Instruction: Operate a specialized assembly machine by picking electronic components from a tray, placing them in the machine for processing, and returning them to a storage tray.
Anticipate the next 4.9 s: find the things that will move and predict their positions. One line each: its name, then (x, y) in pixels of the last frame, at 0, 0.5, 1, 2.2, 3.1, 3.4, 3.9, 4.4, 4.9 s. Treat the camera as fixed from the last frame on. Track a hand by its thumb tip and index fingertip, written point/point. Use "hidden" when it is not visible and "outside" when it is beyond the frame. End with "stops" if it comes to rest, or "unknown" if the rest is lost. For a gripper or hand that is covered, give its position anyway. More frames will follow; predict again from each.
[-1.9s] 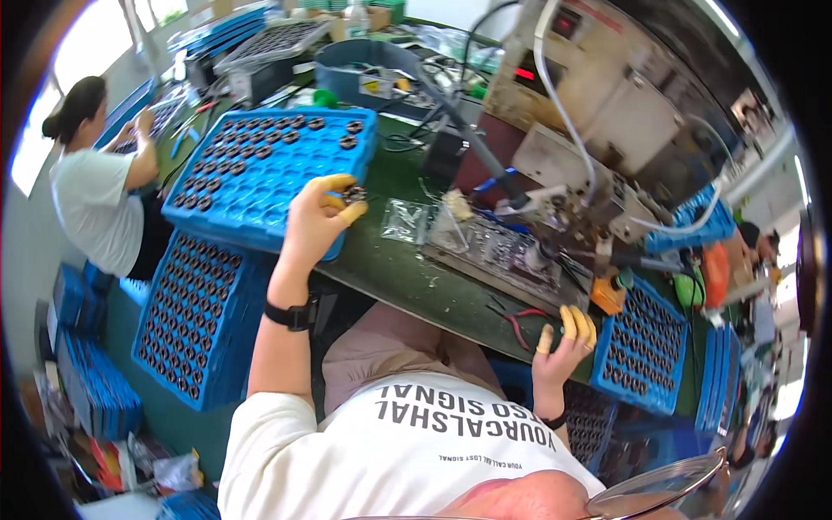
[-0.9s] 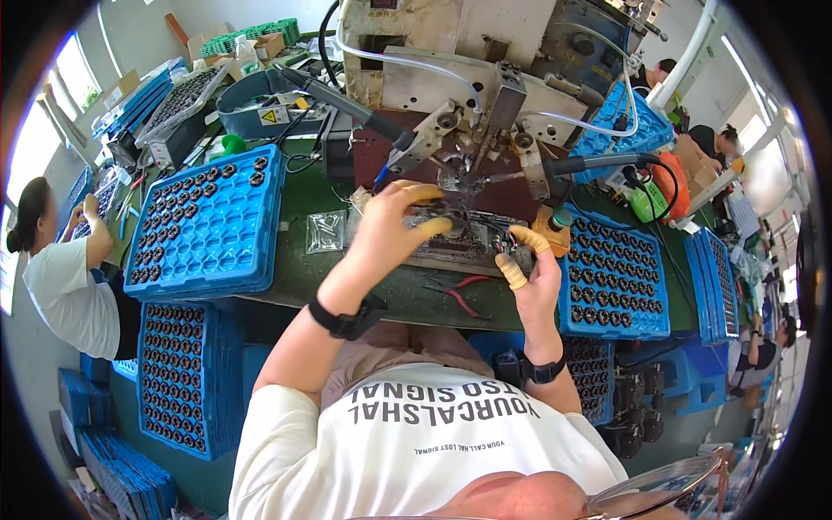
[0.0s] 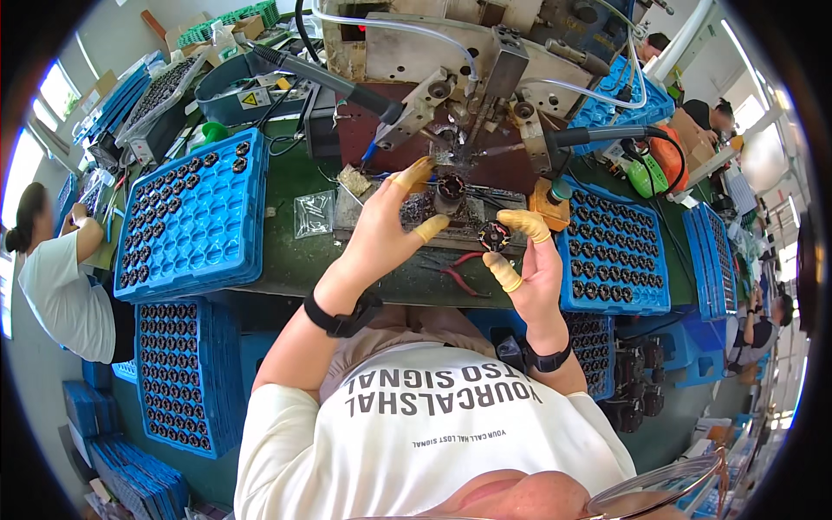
round black electronic component: (494, 237) (547, 207) (551, 205) (593, 384) hidden hidden hidden hidden hidden
round black electronic component: (192, 181) (192, 181) (192, 181) (192, 181) (192, 181) (192, 181) (196, 175) (250, 210) (256, 215)
left hand: (442, 217)/(434, 176) (227, 232)/(222, 224) (217, 236)/(217, 233) (197, 229)/(204, 223) (213, 235)/(214, 232) (199, 215)/(202, 204) (200, 181)/(189, 174) (261, 218)/(247, 198) (271, 220)/(254, 203)
right hand: (482, 258)/(499, 218) (535, 214)/(553, 196) (538, 212)/(557, 198) (592, 381)/(598, 375) (611, 377)/(622, 372) (578, 316)/(583, 306) (518, 270)/(521, 256) (511, 266)/(510, 254) (519, 262)/(517, 250)

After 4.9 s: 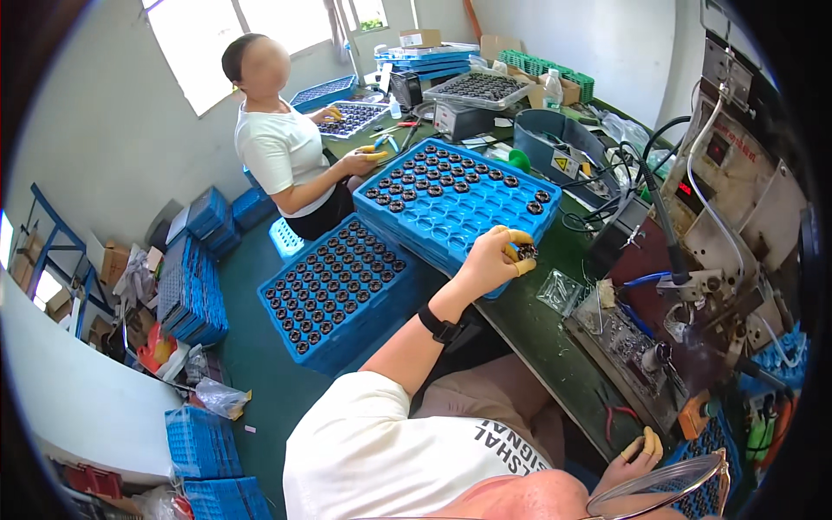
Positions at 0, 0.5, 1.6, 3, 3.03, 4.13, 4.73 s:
round black electronic component: (662, 352) (662, 352) (653, 434) (696, 427) (695, 423) (700, 413) (716, 442)
round black electronic component: (526, 252) (520, 247) (657, 350) (666, 357) (663, 357) hidden hidden
left hand: (532, 265)/(530, 242) (521, 256)/(519, 236) (629, 338)/(643, 312) (661, 375)/(672, 343) (662, 375)/(672, 343) (642, 359)/(660, 327) (418, 193)/(416, 179)
right hand: (643, 441)/(650, 431) (655, 422)/(665, 412) (640, 435)/(659, 429) (688, 425)/(709, 420) (689, 422)/(711, 416) (696, 416)/(715, 407) (711, 442)/(723, 430)

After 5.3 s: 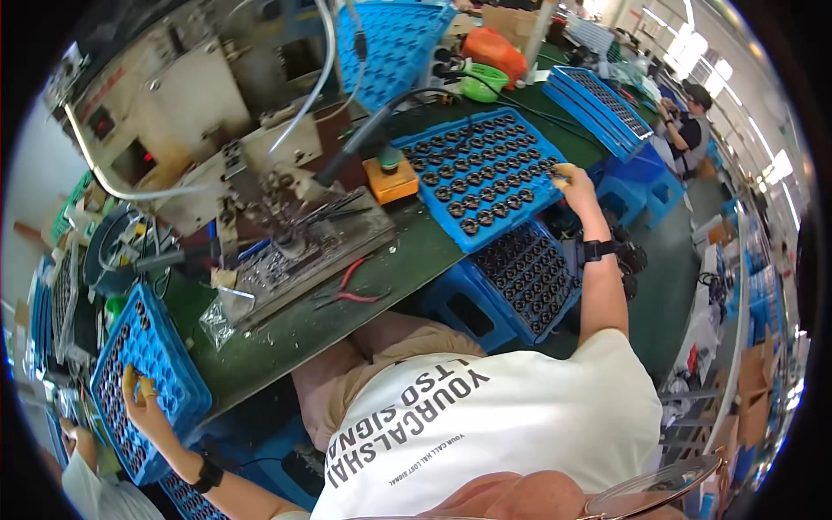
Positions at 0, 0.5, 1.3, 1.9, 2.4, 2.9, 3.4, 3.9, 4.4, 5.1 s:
round black electronic component: (286, 234) (286, 234) (286, 234) (286, 234) (286, 234) (342, 224) (374, 223) (387, 222) (403, 170) (469, 163)
round black electronic component: (139, 386) (145, 363) (158, 357) (178, 359) (179, 356) (199, 302) (283, 241) (286, 235) hidden hidden
left hand: (144, 381)/(128, 366) (153, 365)/(136, 350) (165, 359)/(149, 348) (193, 366)/(175, 352) (194, 359)/(175, 350) (214, 304)/(190, 292) (298, 243)/(276, 225) (305, 240)/(284, 222) (301, 256)/(247, 221) (135, 411)/(130, 417)
right hand: (556, 179)/(558, 167) (543, 187)/(542, 176) (550, 183)/(554, 180) (384, 271)/(376, 259) (309, 249)/(308, 210) (349, 242)/(334, 210) (385, 234)/(369, 204) (394, 230)/(384, 202) (404, 178)/(403, 155) (459, 173)/(454, 153)

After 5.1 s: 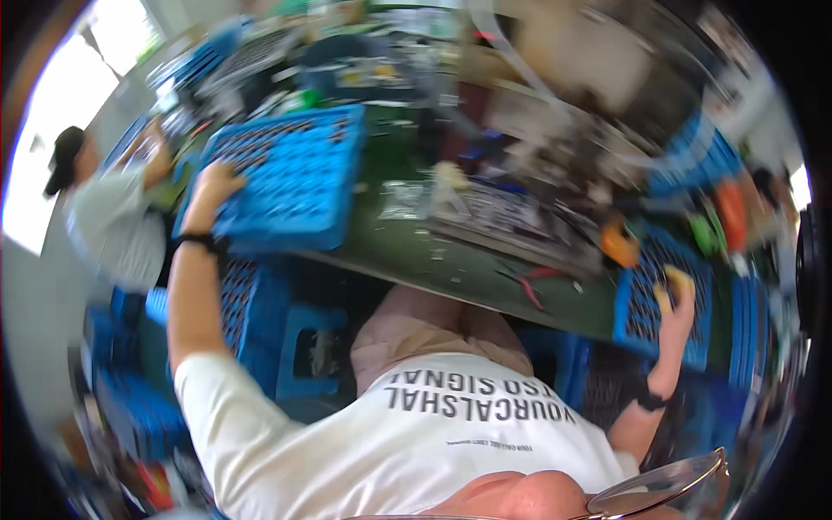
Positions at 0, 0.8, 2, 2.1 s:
round black electronic component: (671, 286) (703, 330) hidden hidden
round black electronic component: (239, 173) (293, 178) (360, 184) (361, 184)
left hand: (242, 181)/(230, 180) (292, 183)/(285, 158) (354, 198)/(343, 179) (354, 199)/(343, 179)
right hand: (659, 285)/(668, 269) (697, 328)/(705, 318) (587, 287)/(590, 276) (587, 287)/(590, 276)

